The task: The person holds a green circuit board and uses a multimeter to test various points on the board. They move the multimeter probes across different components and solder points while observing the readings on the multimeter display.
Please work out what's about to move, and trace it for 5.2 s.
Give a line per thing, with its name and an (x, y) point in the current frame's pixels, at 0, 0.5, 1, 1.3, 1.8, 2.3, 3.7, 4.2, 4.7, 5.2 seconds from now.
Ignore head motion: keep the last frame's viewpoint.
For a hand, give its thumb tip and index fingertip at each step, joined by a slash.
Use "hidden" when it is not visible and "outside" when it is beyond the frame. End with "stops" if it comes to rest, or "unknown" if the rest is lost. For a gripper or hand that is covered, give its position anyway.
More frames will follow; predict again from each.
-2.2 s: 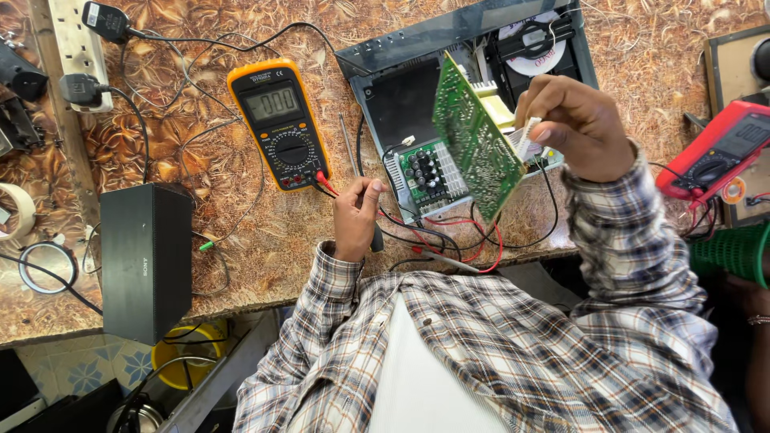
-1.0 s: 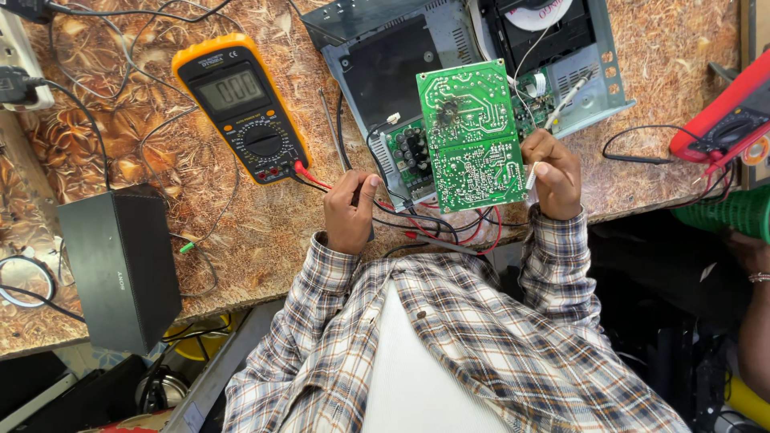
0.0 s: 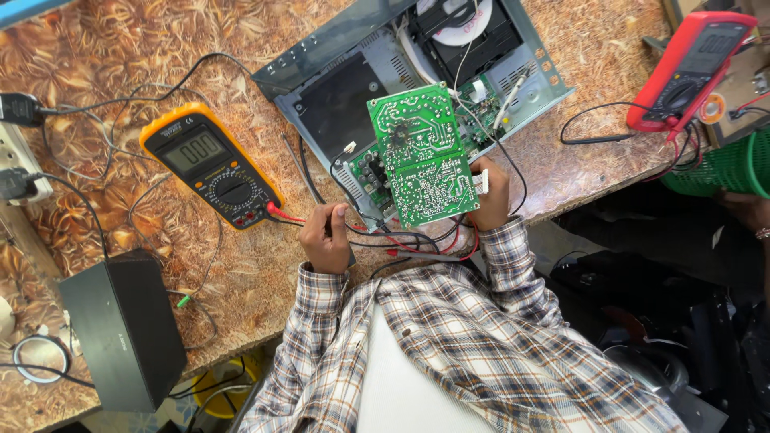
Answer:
gray multimeter probe with red tip and lead: (427, 255) (427, 255) (427, 255) (427, 255) (427, 255) (427, 255) hidden (423, 266) (413, 303) (383, 355)
left hand: (338, 205)/(346, 208) (349, 208)/(354, 210) (348, 206)/(353, 209) (346, 207)/(351, 210) (350, 210)/(352, 213) (346, 214)/(346, 216) (398, 269)/(403, 253) (405, 278)/(400, 261) (405, 331)/(394, 325) (381, 384)/(375, 373)
right hand: (451, 176)/(465, 178) (452, 177)/(467, 176) (453, 178)/(467, 177) (453, 179)/(467, 177) (494, 170)/(481, 143) (442, 187)/(418, 158) (407, 270)/(404, 267) (459, 244)/(444, 247) (480, 227)/(478, 214) (498, 108)/(490, 97)

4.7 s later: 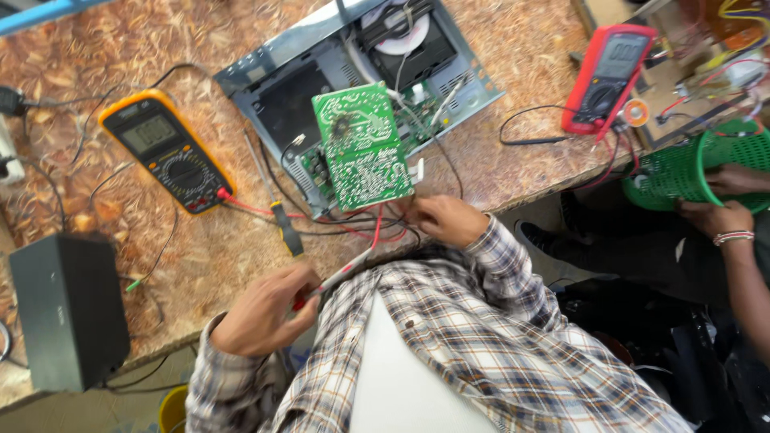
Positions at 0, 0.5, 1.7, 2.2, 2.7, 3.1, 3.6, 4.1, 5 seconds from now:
gray multimeter probe with red tip and lead: (334, 278) (296, 323) hidden hidden (159, 274) (281, 300) (301, 286) stops
gray multimeter probe with black tip and lead: (449, 102) (440, 105) hidden hidden (547, 207) (402, 156) (379, 158) (366, 167) (348, 190)
left hand: (321, 302)/(313, 297) (286, 347)/(286, 340) unknown
right hand: (416, 219)/(416, 208) (436, 114)/(429, 105) unknown

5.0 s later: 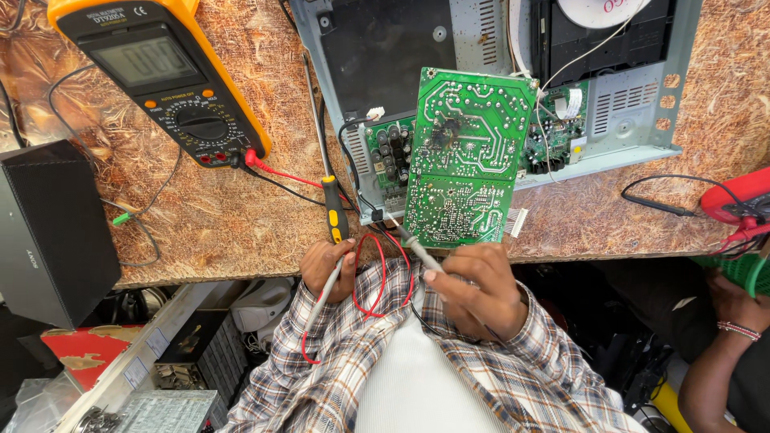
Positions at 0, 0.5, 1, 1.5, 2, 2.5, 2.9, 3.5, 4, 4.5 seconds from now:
green circuit board: (469, 159) (469, 159) (469, 159) (469, 159) (469, 159) (469, 159) (456, 155) (481, 160) (560, 73) (577, 24)
gray multimeter probe with red tip and lead: (327, 289) (325, 289) (326, 288) (325, 290) (312, 291) (352, 298) (370, 288) (381, 309) (376, 328) (377, 332)
gray multimeter probe with black tip and lead: (433, 265) (446, 264) (461, 262) (449, 278) (507, 259) (562, 249) (525, 232) (581, 215) outside outside
left hand: (352, 256)/(355, 243) (351, 257)/(354, 241) (350, 257)/(353, 243) (350, 257)/(352, 243) (337, 271)/(344, 246) (382, 255)/(381, 241) (403, 248)/(401, 240) (418, 266)/(420, 257) (413, 286)/(417, 279) (414, 294)/(419, 285)
right hand: (448, 286)/(435, 275) (454, 290)/(439, 281) (456, 288)/(447, 276) (452, 299)/(436, 289) (524, 286)/(508, 260) (540, 265)/(530, 247) (485, 241)/(494, 236) (540, 231)/(537, 225) (725, 121)/(706, 105) outside/(724, 49)

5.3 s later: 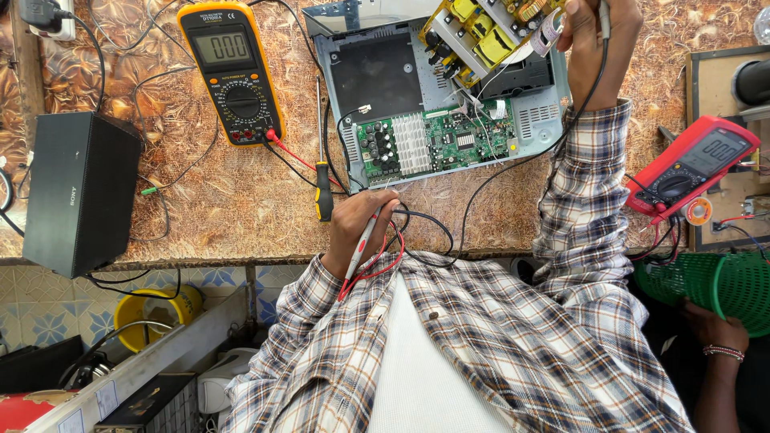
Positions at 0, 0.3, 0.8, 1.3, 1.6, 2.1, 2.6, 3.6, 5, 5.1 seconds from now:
green circuit board: (491, 32) (491, 33) (490, 35) (478, 66) (453, 128) (448, 133) (446, 137) (424, 138) stops
gray multimeter probe with red tip and lead: (362, 242) (362, 242) (361, 242) (358, 241) (355, 232) (360, 212) (366, 188) (351, 219) (358, 194) (355, 195)
gray multimeter probe with black tip and lead: (604, 18) (604, 21) (603, 22) (573, 66) (532, 157) (506, 193) (507, 187) (489, 181) (440, 204) (440, 205)
left hand: (393, 202)/(397, 197) (393, 203)/(397, 198) (393, 203)/(396, 198) (390, 201)/(394, 196) (385, 189)/(389, 186) (385, 173)/(378, 167) (394, 168)/(386, 160) (390, 201)/(380, 192) (400, 172)/(392, 162) (399, 171)/(392, 162)
right hand: outside/(571, 8) outside/(572, 7) outside/(573, 15) (552, 76)/(546, 88) (512, 171)/(508, 174) (484, 194)/(482, 193) (483, 199)/(485, 193) (470, 194)/(469, 191) (448, 214)/(427, 226) (448, 213)/(427, 227)

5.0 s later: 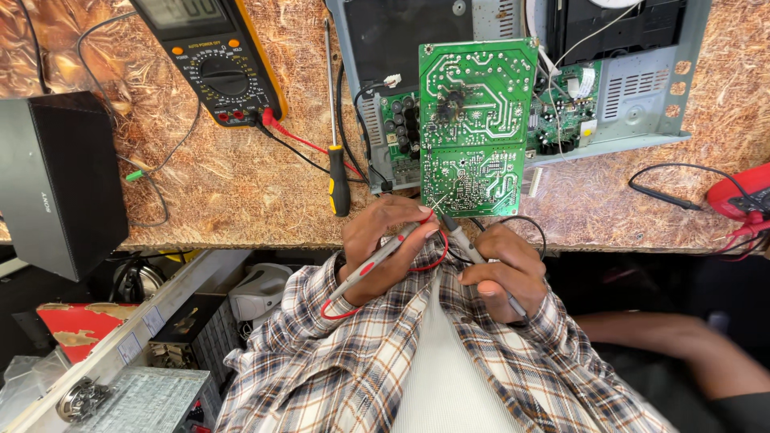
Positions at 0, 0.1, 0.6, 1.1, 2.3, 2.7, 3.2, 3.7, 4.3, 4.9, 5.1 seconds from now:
gray multimeter probe with red tip and lead: (380, 255) (378, 257) (365, 263) (230, 146) (231, 60) (235, 66) (282, 259) (390, 286) (382, 253) (376, 182) (374, 180)
gray multimeter probe with black tip and lead: (481, 263) (481, 265) (473, 262) (471, 272) (456, 277) (453, 273) (533, 273) (494, 283) (491, 247) (523, 189) (522, 180)
left hand: (435, 225)/(426, 212) (434, 225)/(426, 213) (420, 228)/(413, 212) (211, 106)/(203, 95) (215, 62)/(232, 85) (222, 63)/(233, 91) (290, 248)/(311, 197) (433, 261)/(437, 243) (425, 231)/(429, 215) (407, 157)/(400, 148) (414, 154)/(399, 145)
right hand: (492, 292)/(461, 280) (491, 291)/(462, 282) (486, 295)/(453, 279) (476, 304)/(461, 265) (460, 304)/(447, 265) (461, 299)/(446, 261) (555, 333)/(536, 250) (479, 289)/(467, 268) (479, 244)/(462, 234) (493, 180)/(500, 171) (493, 163)/(497, 155)

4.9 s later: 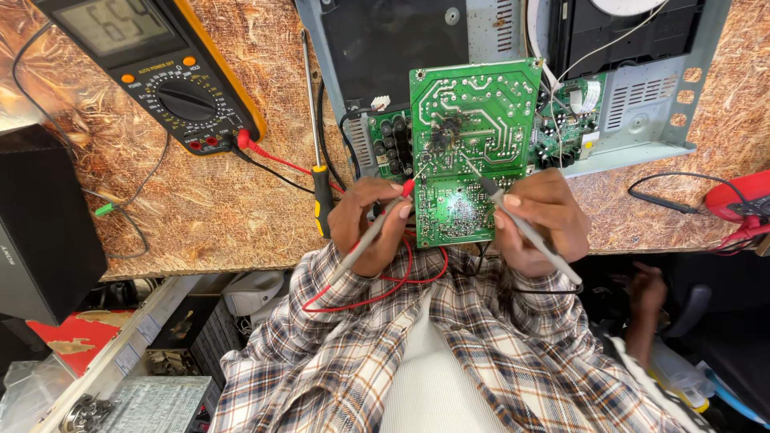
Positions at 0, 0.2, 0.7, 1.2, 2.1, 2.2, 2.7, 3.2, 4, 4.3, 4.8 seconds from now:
gray multimeter probe with red tip and lead: (373, 231) (370, 225) (364, 213) (366, 213) (369, 211) stops
gray multimeter probe with black tip and lead: (527, 230) (526, 222) (507, 224) (496, 222) stops
left hand: (404, 202)/(397, 192) (411, 196)/(395, 185) (407, 185)/(390, 172) (412, 186)/(394, 174) (412, 181)/(397, 170) (412, 181)/(397, 170) (413, 183)/(400, 172) (413, 183)/(401, 173) (412, 184)/(398, 174) (411, 187)/(397, 178) (414, 186)/(403, 175)
right hand: (495, 217)/(504, 211) (495, 202)/(500, 195) (480, 216)/(482, 205) (470, 208)/(470, 201) stops

